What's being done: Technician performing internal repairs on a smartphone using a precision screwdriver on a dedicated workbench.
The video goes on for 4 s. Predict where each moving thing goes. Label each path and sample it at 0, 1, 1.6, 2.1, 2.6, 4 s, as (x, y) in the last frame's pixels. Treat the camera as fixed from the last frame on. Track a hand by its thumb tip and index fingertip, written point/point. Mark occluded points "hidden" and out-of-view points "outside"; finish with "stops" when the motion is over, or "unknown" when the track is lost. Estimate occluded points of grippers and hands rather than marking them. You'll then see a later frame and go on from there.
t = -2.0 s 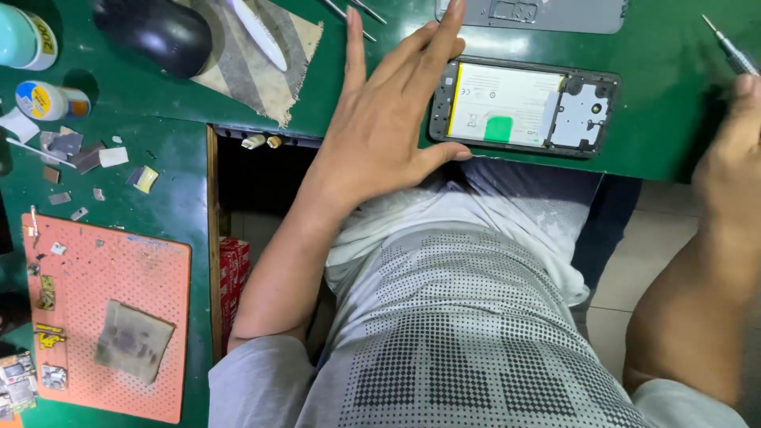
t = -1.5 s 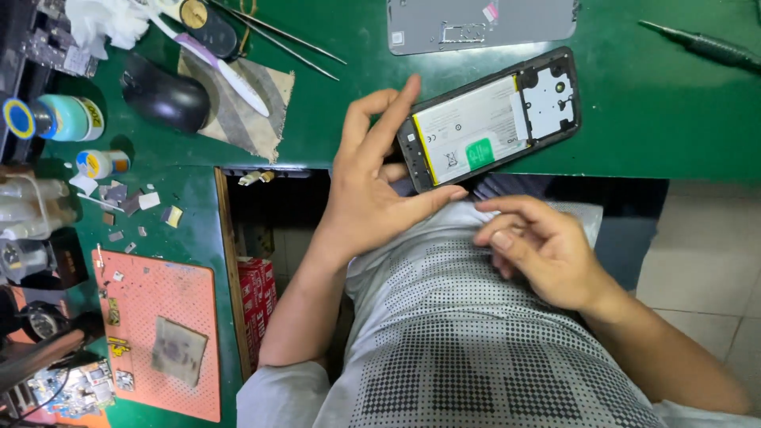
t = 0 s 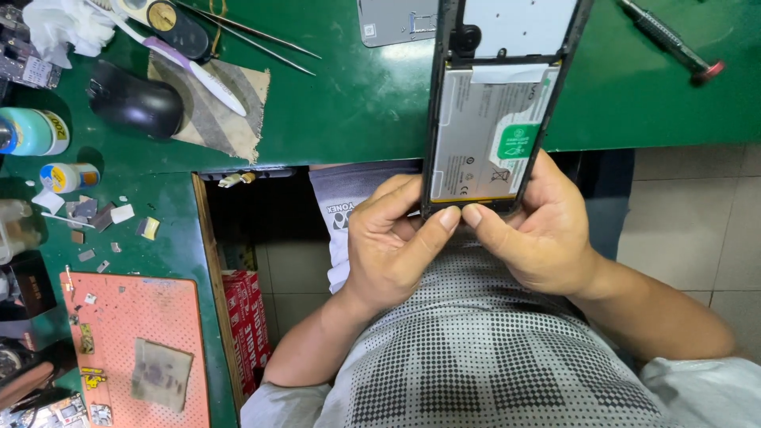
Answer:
opened smartphone with exposed white battery: (497, 95) (440, 177) (442, 93) stops
precision screwdriver with red cap: (661, 33) (661, 33) (661, 33) (661, 33) (664, 37) (613, 68)
left hand: (449, 211)/(455, 185) (394, 164)/(353, 92) (406, 161)/(383, 54) (405, 35)/(396, 23) (404, 16)/(388, 18) (507, 44)/(519, 65)
right hand: (473, 210)/(481, 153) (529, 165)/(505, 144) (493, 114)/(504, 59) (667, 43)/(700, 17) (669, 47)/(684, 43) (633, 78)/(635, 67)

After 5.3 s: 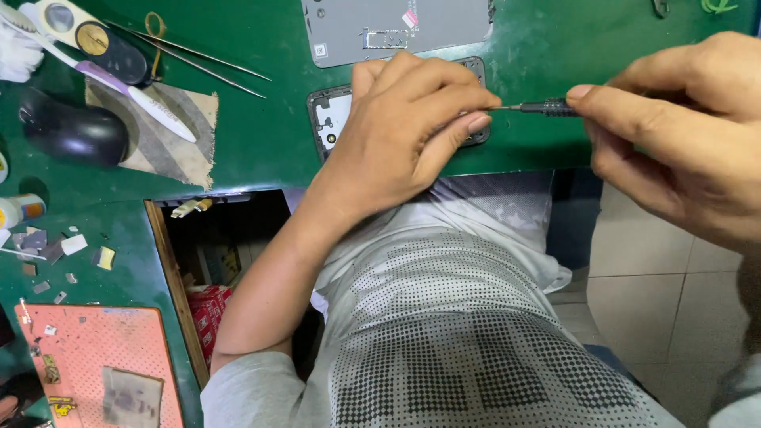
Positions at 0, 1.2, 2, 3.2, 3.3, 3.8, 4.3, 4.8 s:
precision screwdriver with red cap: (571, 108) (509, 124) (510, 129) (507, 129) (510, 132) (512, 124) (491, 130) (497, 130)
left hand: (481, 117)/(497, 108) (440, 148)/(472, 110) (471, 142)/(467, 137) (470, 142)/(453, 149) (468, 147)/(452, 149) (312, 37)/(301, 27) (368, 52)/(358, 57) (359, 53)/(353, 65)
right hand: (588, 120)/(575, 92) (550, 126)/(546, 130) (534, 127)/(514, 116) (538, 128)/(514, 118) (530, 132)/(543, 124) (504, 136)/(577, 128) (559, 129)/(552, 136) (546, 124)/(549, 117)

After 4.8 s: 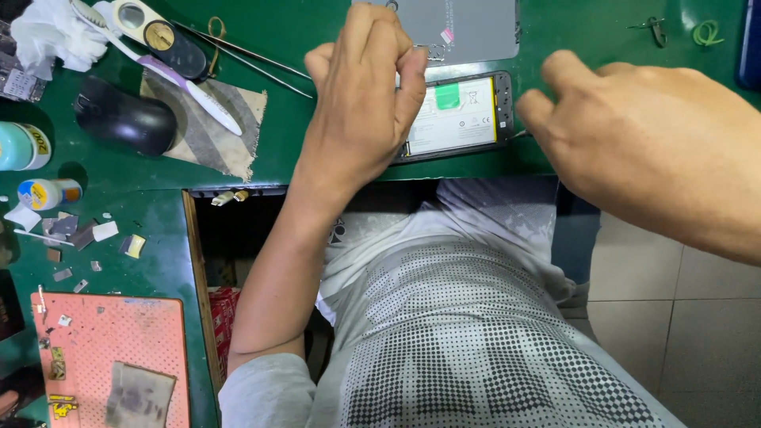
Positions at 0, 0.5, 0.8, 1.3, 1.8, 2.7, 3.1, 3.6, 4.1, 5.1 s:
precision screwdriver with red cap: (526, 133) (596, 113) (602, 111) (604, 108) (600, 95) (536, 66) (528, 64) (522, 64) (519, 64) hidden
left hand: (420, 56)/(407, 69) (481, 108)/(488, 103) (500, 96)/(510, 109) (512, 85)/(518, 98) (509, 73)/(514, 87) (474, 107)/(511, 74) (474, 103)/(508, 73) (475, 100)/(507, 70) (455, 84)/(498, 47) (409, 39)/(409, 40)
right hand: (569, 130)/(569, 124) (604, 121)/(605, 101) (614, 120)/(616, 103) (618, 118)/(616, 102) (608, 101)/(610, 80) (566, 49)/(588, 68) (566, 52)/(580, 66) (621, 25)/(602, 50) (533, 55)/(603, 49) (564, 33)/(559, 34)

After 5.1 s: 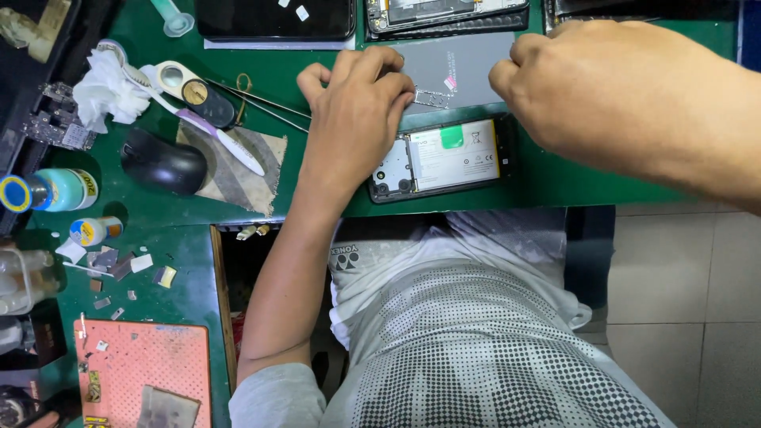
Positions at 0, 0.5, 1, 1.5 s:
precision screwdriver with red cap: hidden hidden (580, 96) (615, 129)
left hand: (409, 95)/(409, 96) (400, 89)/(398, 95) (468, 106)/(446, 91) (532, 128)/(497, 99)
right hand: (546, 92)/(542, 91) (552, 85)/(539, 76) (584, 99)/(587, 88) (615, 140)/(626, 124)

